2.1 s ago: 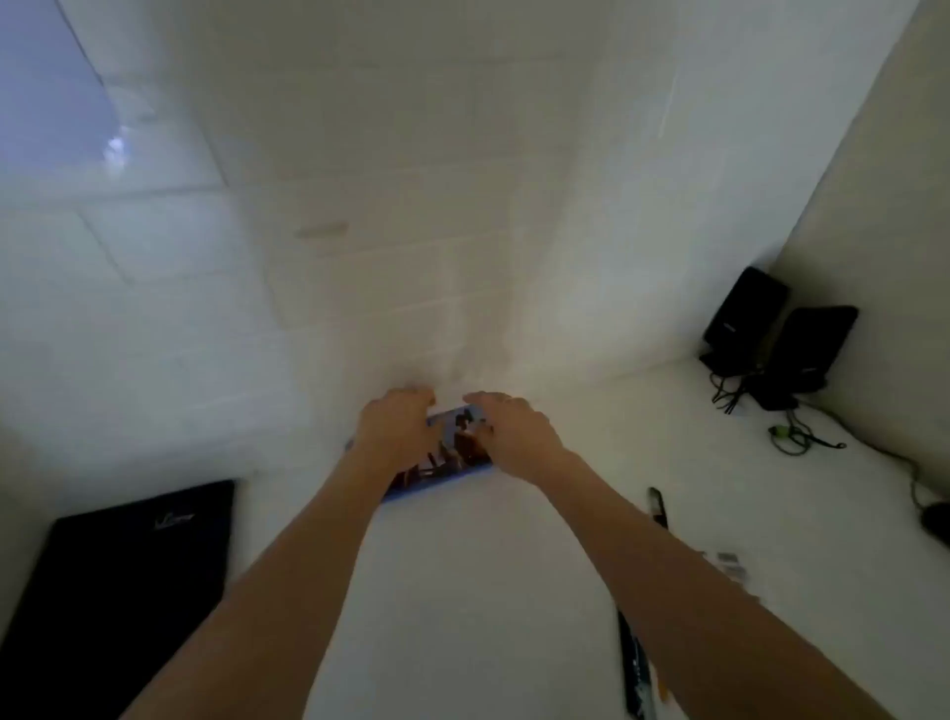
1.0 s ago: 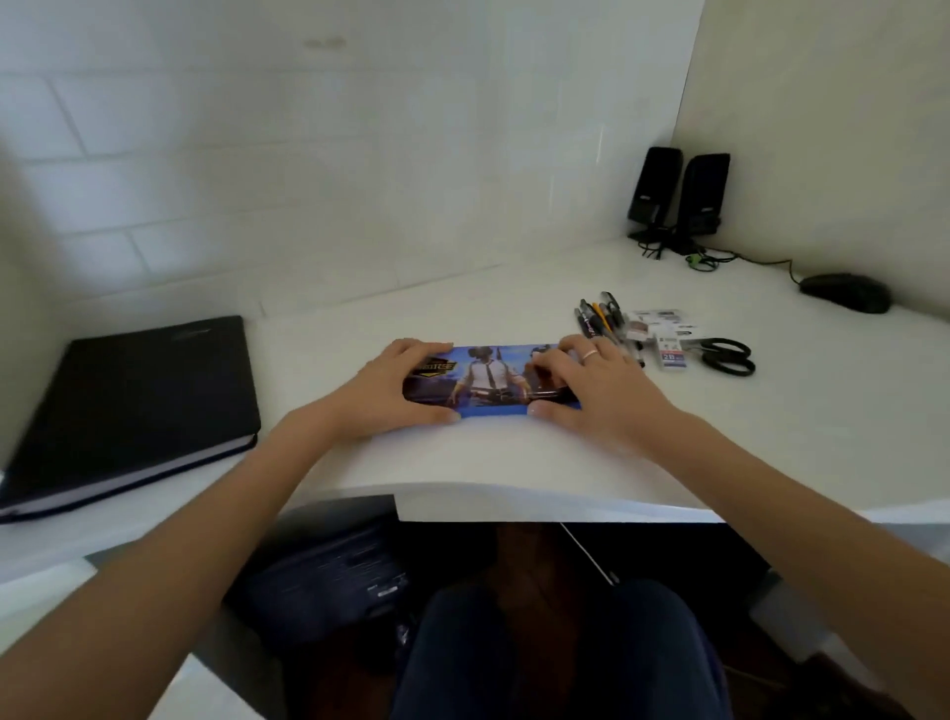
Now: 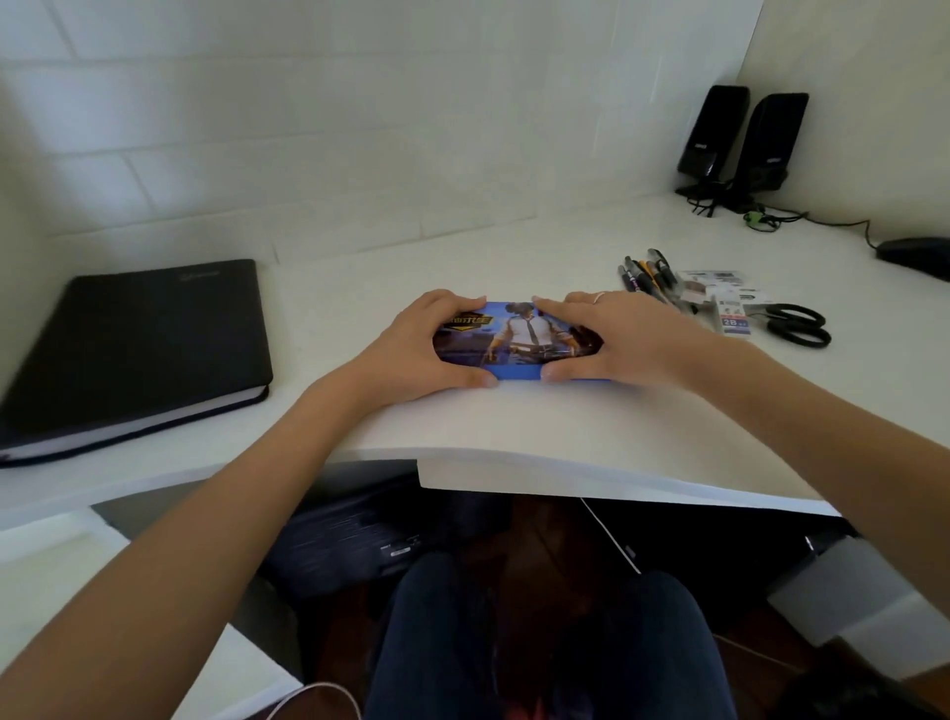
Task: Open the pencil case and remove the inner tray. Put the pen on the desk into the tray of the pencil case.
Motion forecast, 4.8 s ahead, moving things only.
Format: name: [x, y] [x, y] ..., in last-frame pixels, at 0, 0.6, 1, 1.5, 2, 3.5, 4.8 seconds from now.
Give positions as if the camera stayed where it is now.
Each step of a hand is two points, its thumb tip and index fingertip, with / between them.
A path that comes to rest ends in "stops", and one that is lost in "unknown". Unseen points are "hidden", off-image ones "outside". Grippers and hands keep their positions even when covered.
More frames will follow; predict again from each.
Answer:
blue hinged pencil case: [522, 340] [534, 338] [535, 336] [532, 306] [533, 309] [482, 245] [492, 241]
blue inner tray: hidden hidden [536, 328] [536, 328] [533, 326] [557, 316] [579, 345]
left hand: [495, 382]/[488, 304] [496, 373]/[472, 284] [469, 340]/[446, 265] [494, 362]/[454, 254] [500, 357]/[458, 279] [440, 282]/[454, 254] [532, 314]/[545, 309]
right hand: [538, 370]/[530, 292] [536, 346]/[528, 289] [538, 316]/[534, 301] [572, 223]/[554, 195] [540, 286]/[528, 285] [547, 341]/[561, 353] [622, 270]/[594, 263]

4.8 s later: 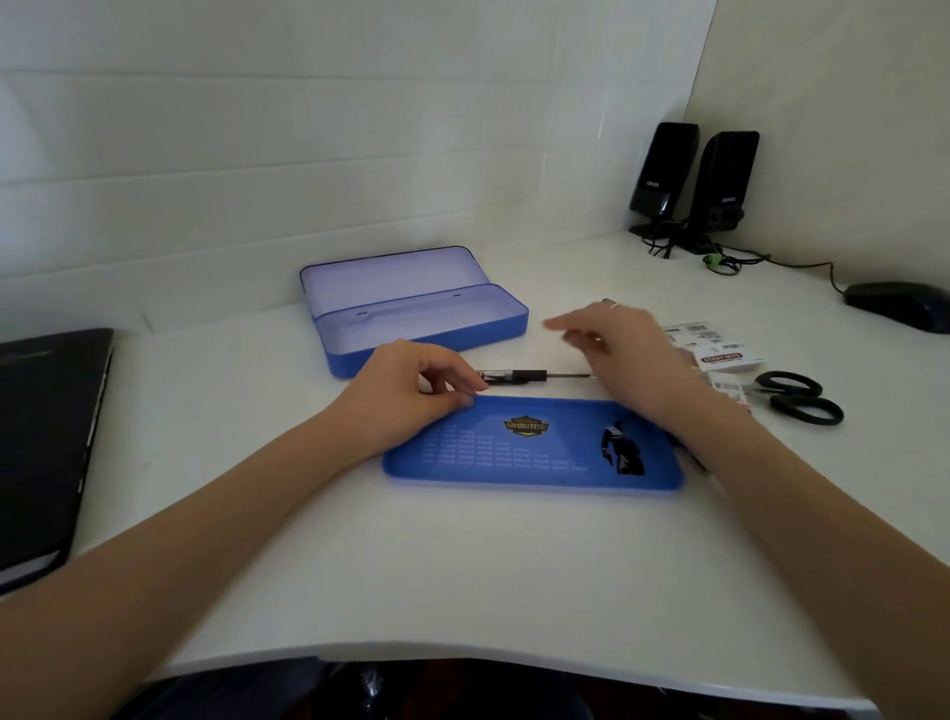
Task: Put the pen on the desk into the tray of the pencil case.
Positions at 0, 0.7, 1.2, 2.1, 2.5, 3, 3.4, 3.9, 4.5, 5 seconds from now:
blue inner tray: [531, 442] [535, 456] [533, 458] [515, 427] stops
orange pencil: [638, 374] [638, 374] [610, 358] [492, 373] [498, 393] [516, 408] [506, 399] stops
white pencil: hidden hidden hidden hidden [654, 394] [611, 381] [594, 374] [524, 420] [502, 404] [504, 405]
left hand: [472, 396]/[488, 390] [478, 402]/[496, 397] [479, 402]/[494, 395] [395, 356]/[442, 351] [480, 407]/[487, 378] [483, 402]/[498, 379] [469, 403]/[491, 377] [435, 407]/[472, 362] [462, 416]/[485, 373] [457, 413]/[483, 377]
right hand: [580, 335]/[547, 324] [578, 365]/[606, 372] [576, 356]/[621, 377] [529, 394]/[502, 375] [494, 390]/[516, 383] [608, 374]/[617, 372] [593, 377]/[608, 381] [547, 415]/[552, 414] [518, 368]/[542, 367] [621, 356]/[625, 348]

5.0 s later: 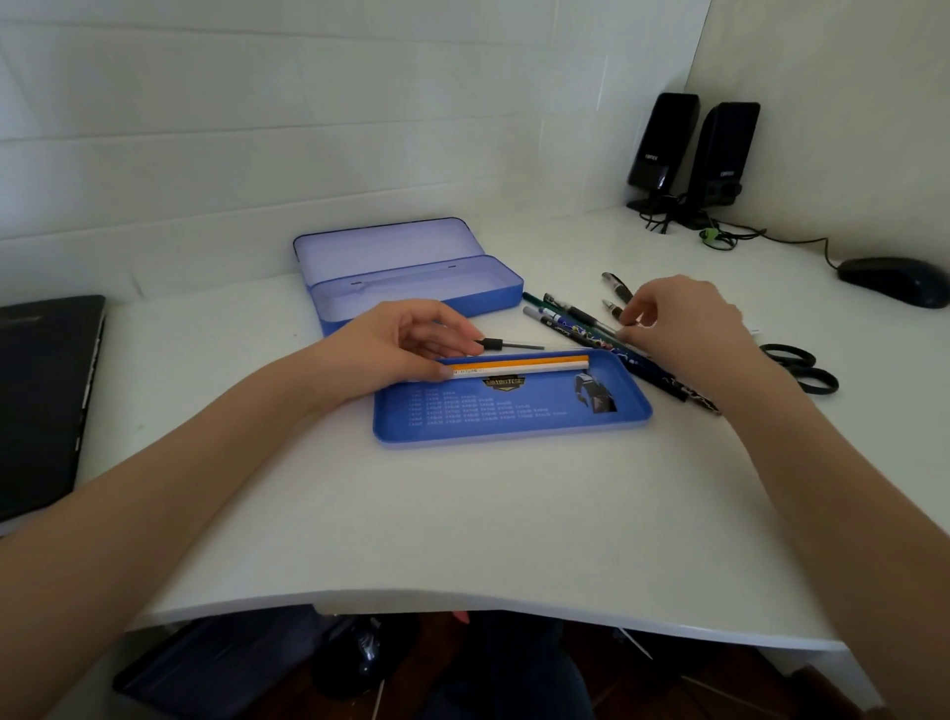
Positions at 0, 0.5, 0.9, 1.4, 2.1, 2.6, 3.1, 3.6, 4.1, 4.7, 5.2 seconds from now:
green pencil: [589, 327] [587, 327] [594, 334] [520, 315] [480, 382] [497, 378] stops
blue patterned pencil: [629, 359] [629, 359] [629, 359] [629, 359] hidden hidden [639, 363] [630, 360] [528, 361] [515, 395] [495, 391]
left hand: [451, 380]/[477, 344] [451, 379]/[476, 347] [450, 381]/[478, 350] [438, 380]/[469, 327] [453, 369]/[473, 329] [442, 395]/[476, 349] [444, 393]/[475, 349] [444, 395]/[473, 350] [443, 393]/[474, 348] [423, 387]/[471, 344] [446, 398]/[481, 353]
right hand: [614, 327]/[618, 318] [590, 335]/[600, 336] [595, 348]/[604, 357] [554, 319]/[560, 324] [522, 385]/[534, 380] [564, 322]/[568, 322] [595, 339]/[603, 342] [607, 346]/[618, 353] [526, 361]/[526, 361] [545, 389]/[518, 389] [520, 340]/[520, 340]

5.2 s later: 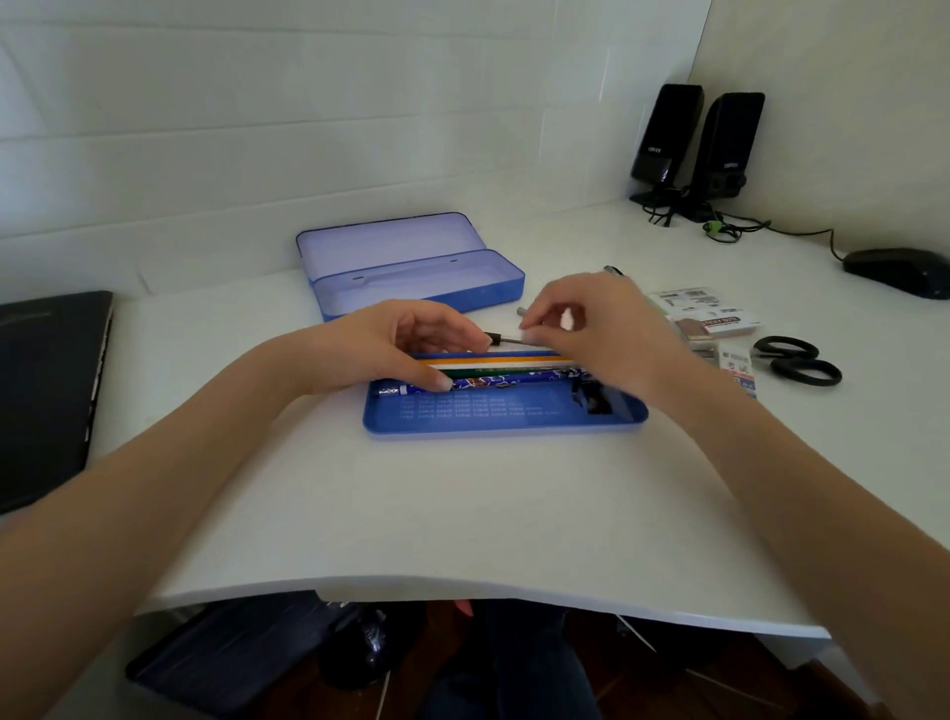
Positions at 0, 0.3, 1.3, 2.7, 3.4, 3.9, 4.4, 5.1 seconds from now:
black pencil with grey end: [601, 351] [602, 352] [484, 389] [487, 386] hidden hidden [489, 385] [489, 385]
clear-capped black gel pen: [644, 330] [644, 330] [644, 330] [614, 291] [455, 391] [465, 390] stops
black-capped gel pen: [625, 300] [625, 300] [625, 300] [625, 300] [625, 300] [625, 300] [619, 303] [500, 353]
left hand: [446, 391]/[481, 346] [450, 388]/[478, 346] [447, 374]/[451, 359] [448, 390]/[476, 355] [445, 380]/[474, 355] [443, 408]/[484, 348] [447, 411]/[491, 354] [448, 406]/[479, 361]
right hand: [520, 333]/[520, 333] [586, 341]/[587, 346] [491, 391]/[493, 388] [608, 280]/[592, 266] [444, 394]/[431, 382] [460, 365]/[491, 360] [644, 307]/[642, 316] [528, 337]/[535, 351]

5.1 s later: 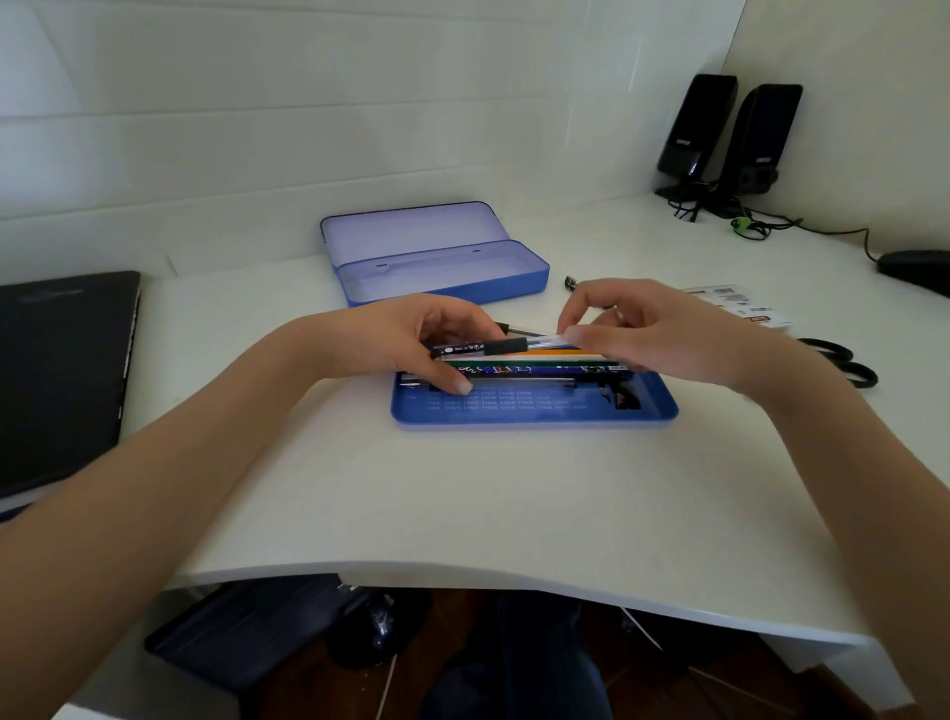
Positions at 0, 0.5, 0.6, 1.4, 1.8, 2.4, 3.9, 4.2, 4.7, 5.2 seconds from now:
black-capped gel pen: [531, 344] [521, 400] [506, 405] [505, 410] [504, 397] [502, 395] [514, 404] [513, 405] [504, 395] [511, 398]
black-capped gel pen: [627, 312] [627, 312] [627, 312] [613, 303] [551, 341] [520, 410] stops
clear-capped black gel pen: [527, 333] [527, 333] [527, 333] [527, 333] [527, 333] [527, 333] [549, 348] [555, 311] [539, 406] [543, 424]
left hand: [472, 396]/[504, 352] [470, 388]/[506, 353] [467, 390]/[505, 352] [470, 395]/[512, 351] [467, 417]/[522, 362] [463, 410]/[514, 361] [470, 416]/[518, 372] [469, 414]/[517, 375] [464, 408]/[510, 364] [469, 389]/[507, 362]
right hand: [557, 330]/[563, 344] [546, 403]/[580, 396] [525, 414]/[572, 401] [606, 290]/[607, 308] [562, 368]/[572, 358] [533, 386]/[531, 385] [543, 341]/[569, 364] [562, 307]/[586, 332] [548, 404]/[583, 396] [532, 408]/[568, 386]

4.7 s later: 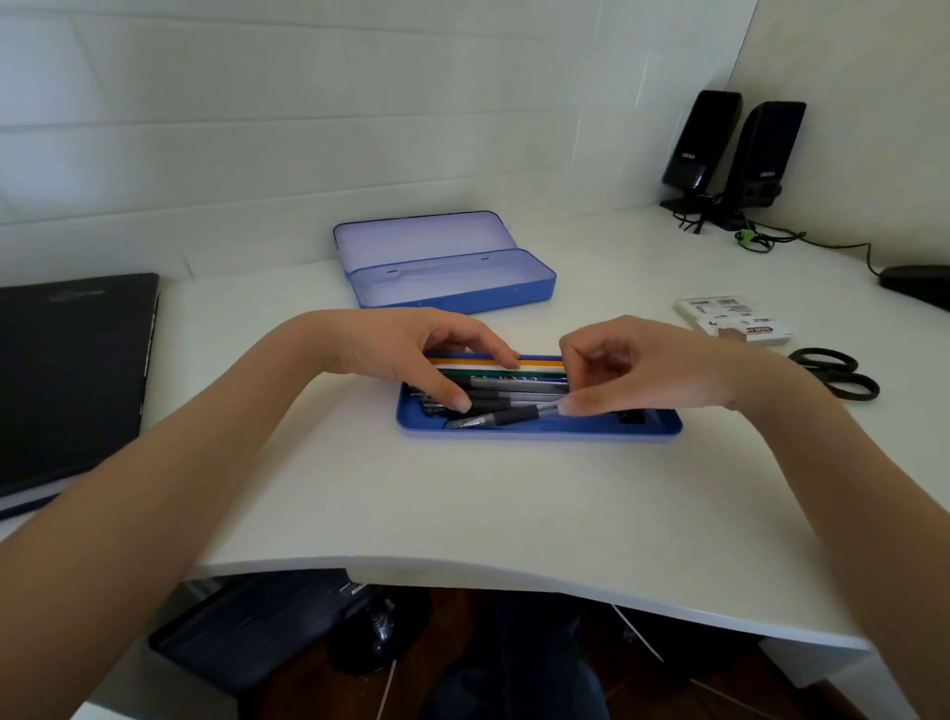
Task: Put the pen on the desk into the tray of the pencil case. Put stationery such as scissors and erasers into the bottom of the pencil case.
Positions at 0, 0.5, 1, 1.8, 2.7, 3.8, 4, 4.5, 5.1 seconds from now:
blue hinged pencil case: [444, 264] [444, 264] [444, 264] [444, 264] [447, 265] [557, 265] [557, 322] [554, 365] [555, 367]
black-handled scissors: [822, 371] [822, 371] [822, 371] [822, 371] [822, 371] [822, 371] [822, 371] [822, 371] [808, 355]
left hand: [473, 411]/[517, 369] [477, 392]/[515, 367] [477, 377]/[511, 362] [495, 384]/[517, 358] [435, 316]/[439, 280] [499, 325]/[514, 311] [480, 272]/[493, 265] [430, 319]/[473, 295] [468, 321]/[495, 301]
right hand: [554, 408]/[589, 401] [539, 412]/[574, 391] [546, 394]/[578, 385] [547, 396]/[555, 394] [527, 423]/[497, 355] [649, 239]/[650, 229] [663, 298]/[658, 265] [715, 335]/[698, 312] [786, 368]/[780, 334]

